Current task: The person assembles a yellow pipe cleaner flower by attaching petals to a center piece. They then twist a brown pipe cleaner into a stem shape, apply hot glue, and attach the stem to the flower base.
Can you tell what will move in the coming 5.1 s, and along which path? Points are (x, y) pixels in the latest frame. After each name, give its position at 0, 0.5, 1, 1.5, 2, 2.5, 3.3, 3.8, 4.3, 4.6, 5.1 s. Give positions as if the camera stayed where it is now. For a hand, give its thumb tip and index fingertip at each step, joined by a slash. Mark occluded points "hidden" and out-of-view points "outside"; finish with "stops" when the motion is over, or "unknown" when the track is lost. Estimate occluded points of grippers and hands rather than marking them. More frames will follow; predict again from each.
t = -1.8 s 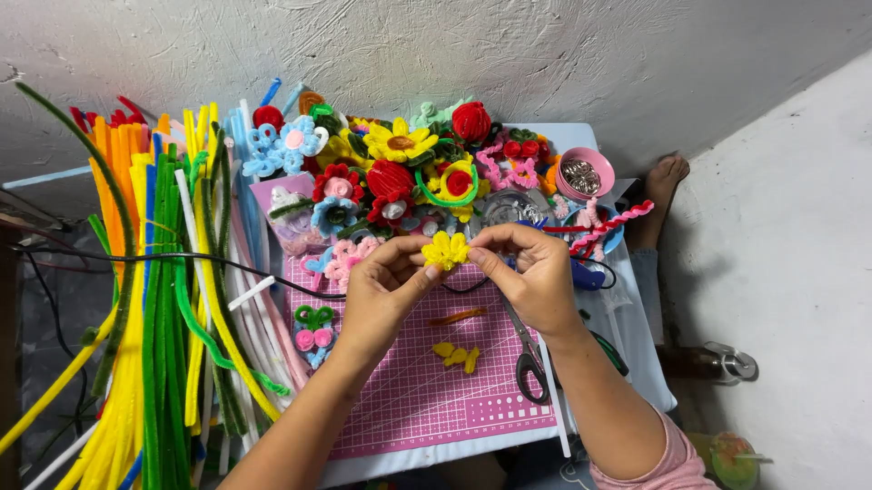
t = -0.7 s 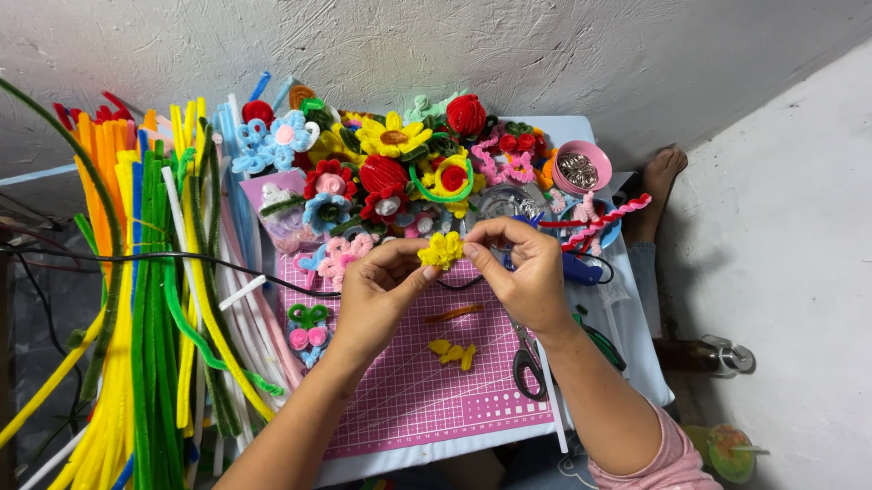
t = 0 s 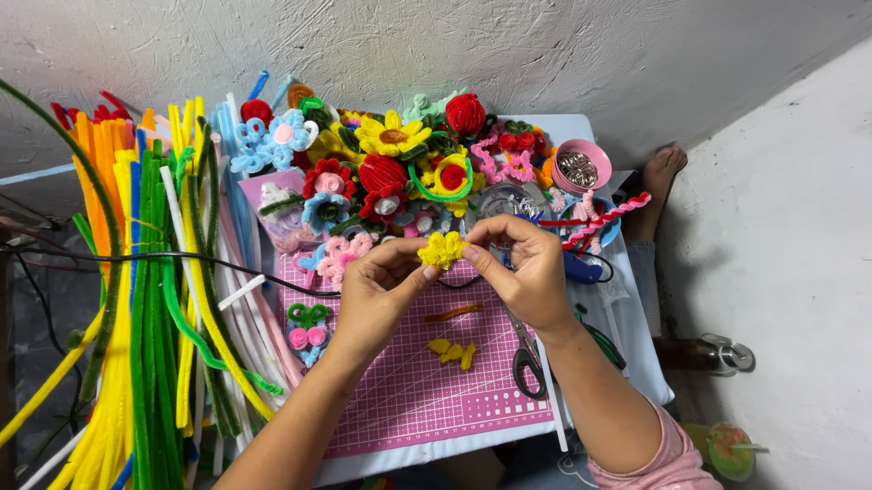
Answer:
yellow pipe cleaner flower: (441, 249) (438, 248) (418, 220) (406, 212) (418, 221) (416, 220) (419, 220) (433, 231) (437, 237) stops
yellow pipe cleaner petal: (439, 346) (439, 346) (439, 346) (445, 313) (452, 279) (448, 302) (447, 297) (441, 254) (451, 250) hidden hidden
yellow pipe cleaner petal: (452, 353) (452, 353) (452, 353) (454, 325) (455, 298) (459, 332) (396, 352) stops
left hand: (437, 268)/(433, 240) (437, 267)/(433, 239) (406, 240)/(401, 217) (398, 234)/(389, 205) (408, 243)/(400, 216) (409, 243)/(402, 216) (408, 242)/(402, 218) (422, 251)/(416, 228) (428, 256)/(421, 227) (431, 259)/(424, 228) (432, 262)/(425, 232)
right hand: (461, 246)/(465, 240) (457, 245)/(460, 239) (466, 302)/(459, 305) (433, 350)/(435, 345) (456, 276)/(445, 268) (453, 301)/(439, 293) (454, 294)/(443, 295) (442, 255)/(444, 253) (458, 247)/(457, 245) stops

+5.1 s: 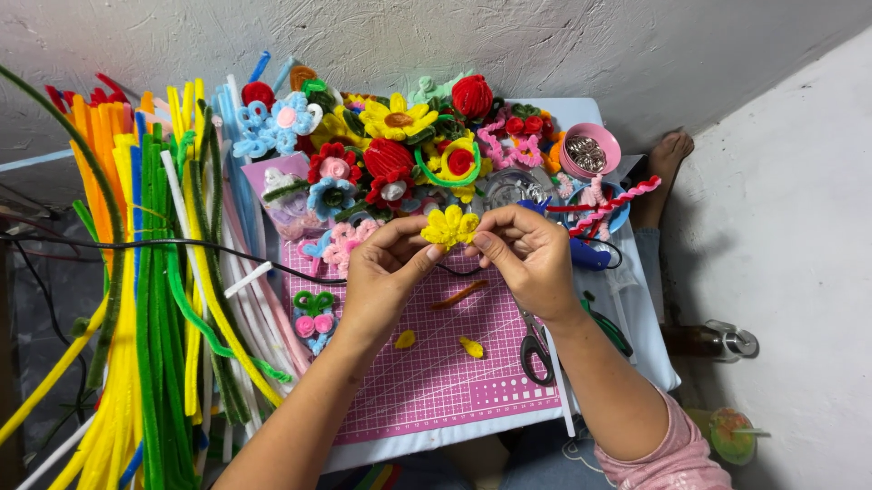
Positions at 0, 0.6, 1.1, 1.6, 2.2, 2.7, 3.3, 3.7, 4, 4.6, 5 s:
yellow pipe cleaner flower: (450, 227) (448, 228) (450, 231) (451, 239) (450, 241) (450, 243) (451, 243) (421, 213) (422, 211) (445, 228) (444, 230)
yellow pipe cleaner petal: (471, 347) (471, 347) (471, 347) (471, 347) (471, 347) (471, 347) (471, 347) (470, 346) (466, 334) (458, 247) (459, 245)
left hand: (441, 249)/(433, 218) (440, 247)/(429, 211) (432, 243)/(431, 214) (440, 247)/(440, 224) (441, 246)/(440, 220) (439, 249)/(440, 225) (440, 247)/(438, 225) (406, 225)/(402, 205) (407, 227)/(402, 203) (435, 243)/(427, 210) (436, 245)/(427, 213)
right hand: (474, 233)/(472, 233) (472, 234)/(472, 232) (472, 229)/(473, 237) (472, 229)/(472, 241) (471, 237)/(469, 235) (471, 236)/(470, 237) (469, 236)/(468, 240) (475, 363)/(482, 339) (476, 343)/(476, 337) (463, 249)/(462, 241) (467, 245)/(467, 249)

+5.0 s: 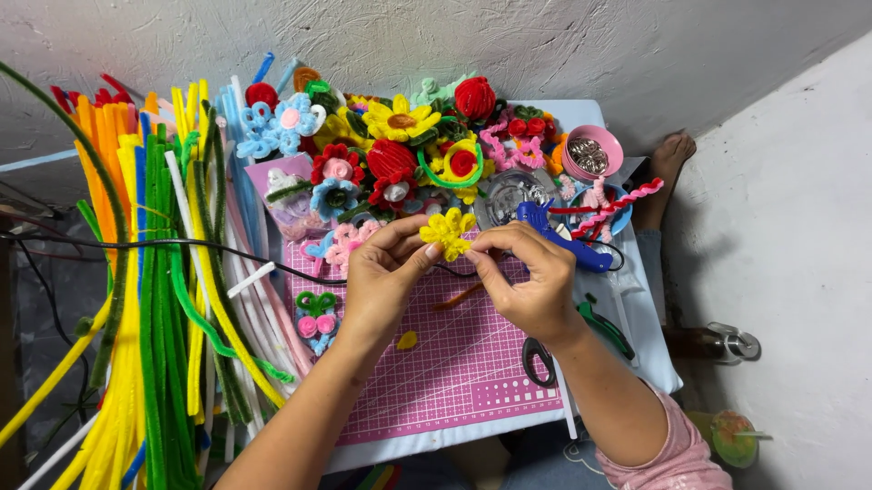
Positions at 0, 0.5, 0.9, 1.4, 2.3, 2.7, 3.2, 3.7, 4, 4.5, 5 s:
yellow pipe cleaner flower: (447, 231) (451, 236) (454, 239) (454, 238) (455, 245) (456, 244) (456, 241) (399, 197) (413, 204) (448, 228) (454, 233)
yellow pipe cleaner petal: (407, 340) (407, 340) (407, 340) (407, 340) (407, 340) (407, 340) (407, 340) (405, 343) (408, 330) (464, 244) (463, 244)
left hand: (439, 246)/(430, 214) (438, 250)/(433, 217) (442, 252)/(438, 219) (441, 252)/(435, 220) (442, 246)/(445, 226) (434, 244)/(442, 226) (429, 238)/(436, 223) (380, 211)/(380, 191) (393, 219)/(394, 196) (431, 238)/(431, 210) (435, 242)/(436, 217)
right hand: (470, 246)/(470, 250) (478, 243)/(477, 241) (475, 244)/(478, 240) (477, 242)/(483, 236) (474, 242)/(481, 238) (476, 240)/(482, 238) (478, 244)/(486, 227) (413, 337)/(411, 337) (424, 316)/(410, 324) (472, 242)/(472, 244) (469, 240)/(470, 239)

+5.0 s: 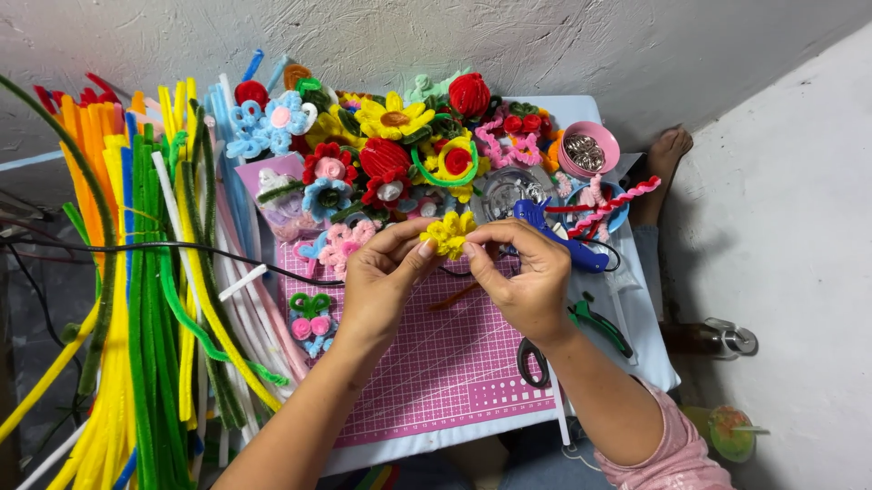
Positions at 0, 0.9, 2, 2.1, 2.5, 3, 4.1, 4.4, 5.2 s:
yellow pipe cleaner flower: (448, 233) (448, 235) (446, 241) (446, 242) (446, 243) (447, 242) (457, 254) (452, 245) (451, 246)
left hand: (430, 242)/(431, 217) (424, 243)/(428, 219) (423, 234)/(428, 217) (425, 236)/(428, 219) (420, 240)/(425, 224) (430, 244)/(429, 221) (445, 254)/(443, 231) (435, 246)/(433, 225) (433, 249)/(431, 227)
right hand: (464, 240)/(464, 239) (473, 243)/(475, 239) (461, 245)/(469, 238) (464, 245)/(473, 239) (463, 242)/(480, 240) (467, 239)/(482, 235) (476, 235)/(488, 227) (475, 246)/(483, 215) (473, 240)/(470, 218)

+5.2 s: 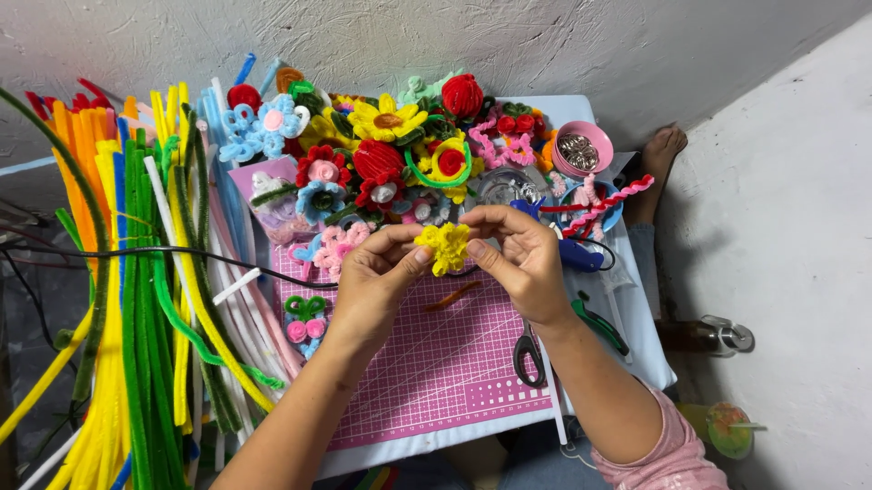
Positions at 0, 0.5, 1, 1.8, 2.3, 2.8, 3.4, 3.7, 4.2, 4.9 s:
yellow pipe cleaner flower: (444, 248) (447, 248) (447, 246) (462, 246) (463, 234) (458, 242) (471, 225) (469, 226) (445, 247) (428, 236)
left hand: (426, 251)/(424, 229) (432, 250)/(428, 229) (424, 245)/(426, 225) (448, 262)/(470, 272) (333, 218)/(327, 224) (425, 247)/(427, 211) (289, 351)/(296, 356) (376, 216)/(354, 202) (447, 258)/(431, 231) (383, 234)/(440, 237)
right hand: (465, 241)/(462, 219) (459, 243)/(458, 228) (463, 245)/(461, 224) (482, 233)/(469, 236) (489, 220)/(482, 220) (480, 227)/(478, 227) (494, 211)/(492, 213) (492, 212)/(490, 214) (465, 232)/(464, 234) (441, 256)/(443, 259)

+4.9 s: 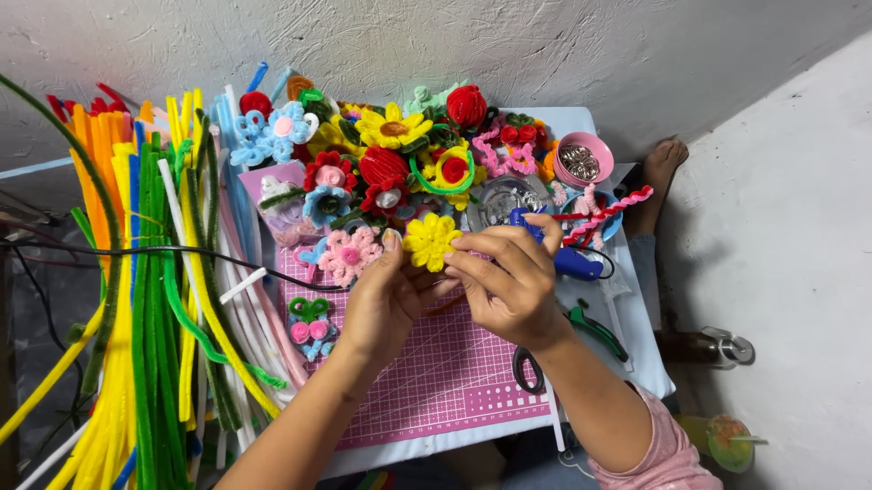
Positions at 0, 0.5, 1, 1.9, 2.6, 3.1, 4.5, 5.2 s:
yellow pipe cleaner flower: (432, 241) (440, 259) (445, 261) (444, 251) stops
left hand: (388, 238)/(444, 242) (406, 248)/(441, 244) (416, 259)/(444, 255) (428, 252)/(433, 233) (417, 244)/(424, 226) (419, 246)/(424, 227) (418, 247)/(420, 226) (424, 252)/(424, 230)
right hand: (444, 260)/(446, 263) (462, 243)/(457, 224) (454, 245)/(454, 244) (459, 241)/(458, 242) (453, 252)/(456, 228) (458, 248)/(464, 230) (454, 256)/(460, 225) (465, 254)/(467, 219)

